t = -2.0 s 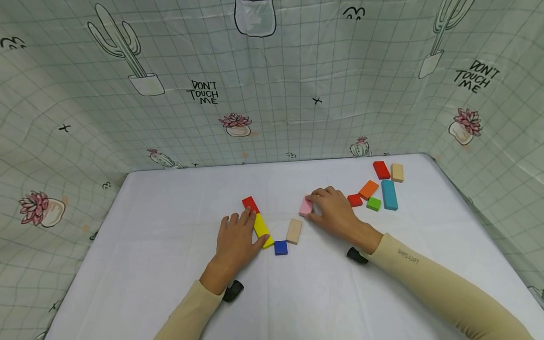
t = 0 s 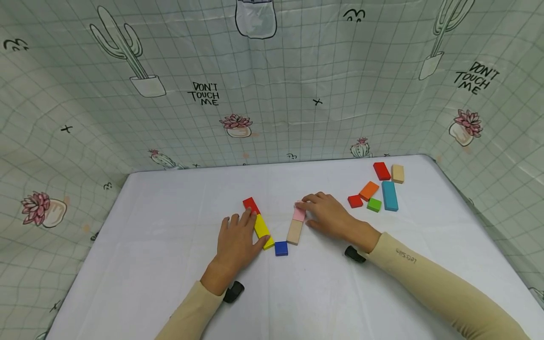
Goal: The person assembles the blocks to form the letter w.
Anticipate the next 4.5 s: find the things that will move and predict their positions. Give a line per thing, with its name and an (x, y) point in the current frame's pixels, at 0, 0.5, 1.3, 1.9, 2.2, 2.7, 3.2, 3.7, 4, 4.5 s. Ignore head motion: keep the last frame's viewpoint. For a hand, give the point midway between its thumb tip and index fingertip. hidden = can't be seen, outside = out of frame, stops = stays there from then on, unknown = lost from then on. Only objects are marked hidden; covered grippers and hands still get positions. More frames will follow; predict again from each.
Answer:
small red square block: (355, 202) (355, 202) (355, 202) (355, 202) (355, 202) (355, 202) (355, 202) (347, 201) (337, 200) (323, 200)
left hand: (264, 225) (263, 226) (287, 223) (299, 226) stops
right hand: (303, 213) (314, 210) (347, 203) (357, 202) (357, 203) (355, 204) (353, 203) (345, 202) (336, 201) (322, 201)

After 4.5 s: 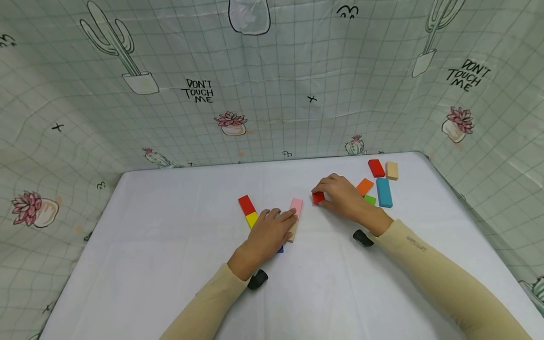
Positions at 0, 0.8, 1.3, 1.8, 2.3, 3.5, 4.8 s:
right hand: (317, 198) (309, 197) (308, 198) (308, 198) (307, 198) (308, 197) (353, 191)

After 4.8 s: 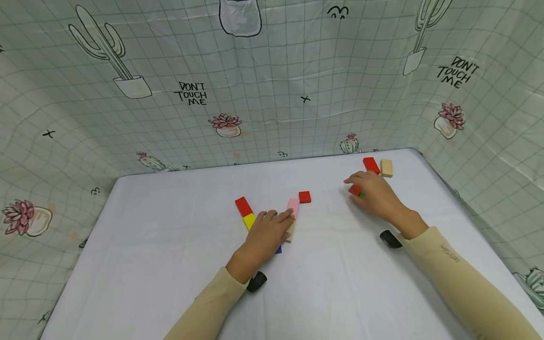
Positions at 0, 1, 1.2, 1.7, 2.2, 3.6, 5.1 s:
orange rectangular block: (355, 190) (355, 190) (358, 186) (358, 186) (358, 186) (341, 204) (335, 211)
right hand: (349, 189) (362, 188) (361, 188) (359, 186) (356, 186) (338, 203) (336, 212)

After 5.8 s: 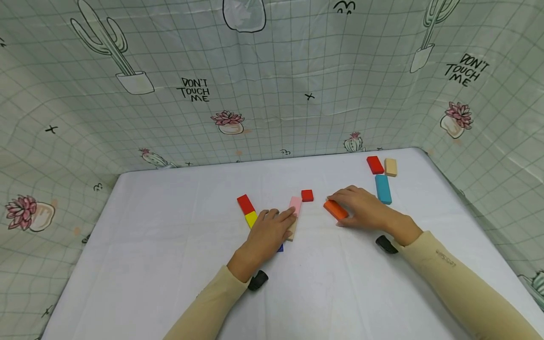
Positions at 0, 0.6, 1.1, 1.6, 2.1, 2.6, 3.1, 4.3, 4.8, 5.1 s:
orange rectangular block: (336, 210) (330, 209) (326, 207) stops
right hand: (334, 210) (329, 211) (324, 209) (323, 206) (323, 206) (336, 202) (365, 198) (389, 182) (395, 169) (394, 168)

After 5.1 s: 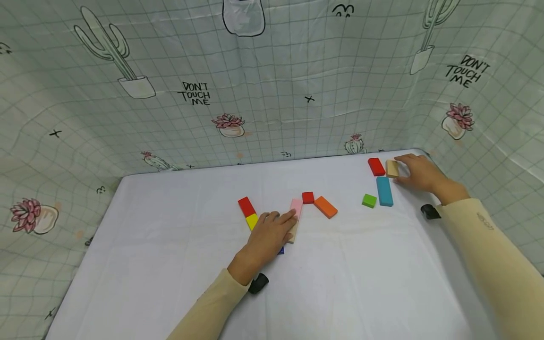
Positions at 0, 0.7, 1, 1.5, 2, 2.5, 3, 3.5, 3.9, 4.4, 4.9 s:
plain wooden rectangular block: (392, 168) (392, 168) (397, 169) (377, 188) (351, 218) (346, 227) stops
right hand: (396, 170) (395, 170) (399, 170) (379, 190) (353, 217) (348, 225) (347, 228) (347, 226) (347, 225) (367, 210) (377, 203)

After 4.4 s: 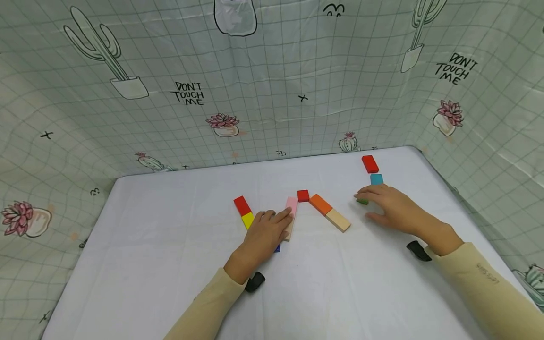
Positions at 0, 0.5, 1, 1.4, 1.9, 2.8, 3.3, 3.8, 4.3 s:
small green square block: (362, 200) (362, 200) (362, 200) (362, 200) (364, 197) (364, 198) (365, 199) (367, 216) (366, 224)
left hand: (292, 224) (293, 224) (300, 220) (321, 214) (329, 210) (335, 214) stops
right hand: (361, 207) (371, 200) (369, 200) (368, 200) (365, 199) (364, 200) (365, 201) (368, 217) (367, 226)

